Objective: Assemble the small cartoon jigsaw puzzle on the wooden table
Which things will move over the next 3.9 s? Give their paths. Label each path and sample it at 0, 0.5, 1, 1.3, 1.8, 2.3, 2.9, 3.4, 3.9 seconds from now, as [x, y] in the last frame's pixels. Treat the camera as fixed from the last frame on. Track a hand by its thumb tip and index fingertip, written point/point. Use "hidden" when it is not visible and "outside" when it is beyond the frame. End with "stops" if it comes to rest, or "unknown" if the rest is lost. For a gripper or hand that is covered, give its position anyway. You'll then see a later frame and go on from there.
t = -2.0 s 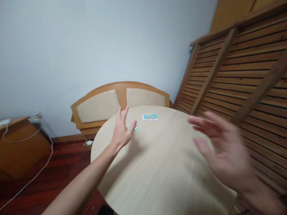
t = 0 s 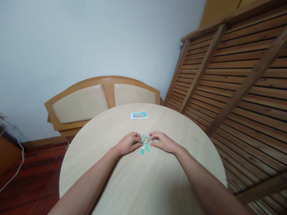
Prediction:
left hand: [143, 145]/[143, 145] [134, 139]/[136, 139] [132, 138]/[135, 139] [135, 140]/[137, 140] [138, 143]/[138, 142] [137, 142]/[137, 143] [142, 139]/[143, 138] [146, 142]/[147, 138] [146, 143]/[146, 140]
right hand: [150, 144]/[150, 142] [155, 138]/[155, 139] [156, 140]/[155, 141] [156, 143]/[155, 143] [157, 139]/[155, 142] [152, 141]/[149, 139] [151, 141]/[150, 139] [149, 142]/[150, 139] [151, 139]/[149, 137]

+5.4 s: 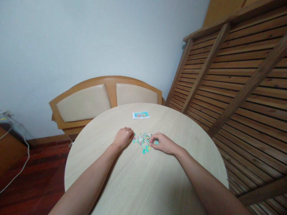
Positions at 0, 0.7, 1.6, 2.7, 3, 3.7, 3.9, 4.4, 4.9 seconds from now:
left hand: [133, 135]/[133, 136] [141, 141]/[142, 142] [135, 139]/[138, 139] [137, 140]/[137, 136] [137, 141]/[136, 141] [130, 132]/[131, 132] [135, 132]/[135, 131] [140, 136]/[140, 135] [138, 134]/[139, 132]
right hand: [151, 145]/[151, 144] [154, 143]/[152, 144] [146, 145]/[145, 144] [150, 140]/[150, 131] [156, 133]/[153, 130] [152, 133]/[151, 131] [152, 133]/[151, 132] [153, 132]/[153, 133] [156, 132]/[155, 131]

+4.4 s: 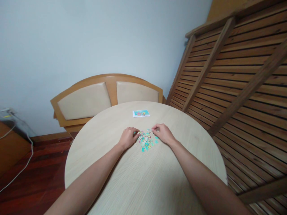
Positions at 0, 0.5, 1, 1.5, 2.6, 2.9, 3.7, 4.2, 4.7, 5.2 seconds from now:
left hand: [139, 134]/[140, 133] [137, 132]/[138, 130] [136, 132]/[138, 133] [142, 135]/[144, 134] [142, 136]/[144, 137] [142, 135]/[145, 136] [140, 133]/[141, 131] [128, 132]/[129, 130] [133, 131]/[134, 131] [138, 138]/[139, 138]
right hand: [153, 130]/[152, 131] [155, 130]/[154, 129] [155, 131]/[155, 131] [152, 131]/[150, 130] [152, 132]/[151, 133] [152, 131]/[151, 132] [149, 135]/[147, 134] [144, 140]/[144, 138] [146, 136]/[145, 137] [147, 134]/[146, 134]

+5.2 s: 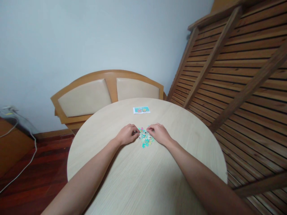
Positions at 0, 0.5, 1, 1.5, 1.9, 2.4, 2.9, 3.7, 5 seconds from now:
left hand: [139, 134]/[139, 134] [139, 135]/[140, 134] [134, 128]/[134, 129] [130, 130]/[132, 130] [142, 140]/[142, 138] [138, 143]/[137, 140] [137, 138]/[135, 138] [142, 145]/[142, 143] [142, 141]/[137, 140]
right hand: [147, 130]/[147, 131] [148, 128]/[145, 127] [147, 136]/[147, 135] [147, 136]/[146, 134] [148, 136]/[146, 133] [146, 141]/[144, 138] [145, 145]/[143, 141] [145, 146]/[143, 143] [145, 141]/[146, 143]

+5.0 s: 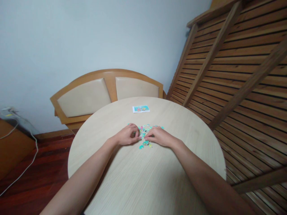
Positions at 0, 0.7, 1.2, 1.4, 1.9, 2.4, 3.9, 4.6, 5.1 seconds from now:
pile of small colorful jigsaw pieces: [143, 136] [146, 138] [147, 137] [147, 137] [145, 135] [144, 135] [144, 135] [148, 137] [150, 138]
left hand: [141, 139]/[137, 138] [148, 143]/[147, 142] [148, 144]/[149, 142] [148, 141]/[147, 141] [144, 131]/[143, 132] [145, 129]/[142, 131] [139, 133]/[139, 132] [148, 150]/[150, 134] [150, 142]/[149, 128]
right hand: [145, 140]/[145, 141] [147, 137]/[148, 137] [153, 130]/[152, 130] [154, 131]/[152, 132] [146, 133]/[147, 137] [144, 134]/[146, 137] [145, 139]/[144, 131] [151, 131]/[152, 124] [150, 128]/[146, 123]

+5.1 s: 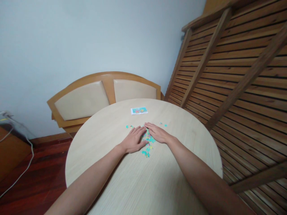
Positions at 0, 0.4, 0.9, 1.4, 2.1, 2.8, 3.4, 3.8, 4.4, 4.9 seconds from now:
pile of small colorful jigsaw pieces: [148, 140] [148, 139] [142, 137] [145, 135] [146, 136] [147, 136] [147, 135] [145, 134] [145, 136] [144, 136]
left hand: [148, 143]/[147, 129] [145, 142]/[148, 135] [138, 132]/[137, 126] [142, 138]/[142, 129] [146, 145]/[149, 138] [146, 146]/[150, 142] [145, 144]/[147, 143] [144, 143]/[146, 142] [143, 143]/[144, 130] [142, 141]/[140, 129]
right hand: [148, 129]/[144, 125] [151, 131]/[153, 125] [139, 145]/[140, 130] [145, 137]/[147, 126] [150, 134]/[151, 125] [155, 137]/[155, 136] [153, 141]/[152, 138] [156, 132]/[153, 131] [147, 136]/[145, 129] [148, 142]/[149, 125]

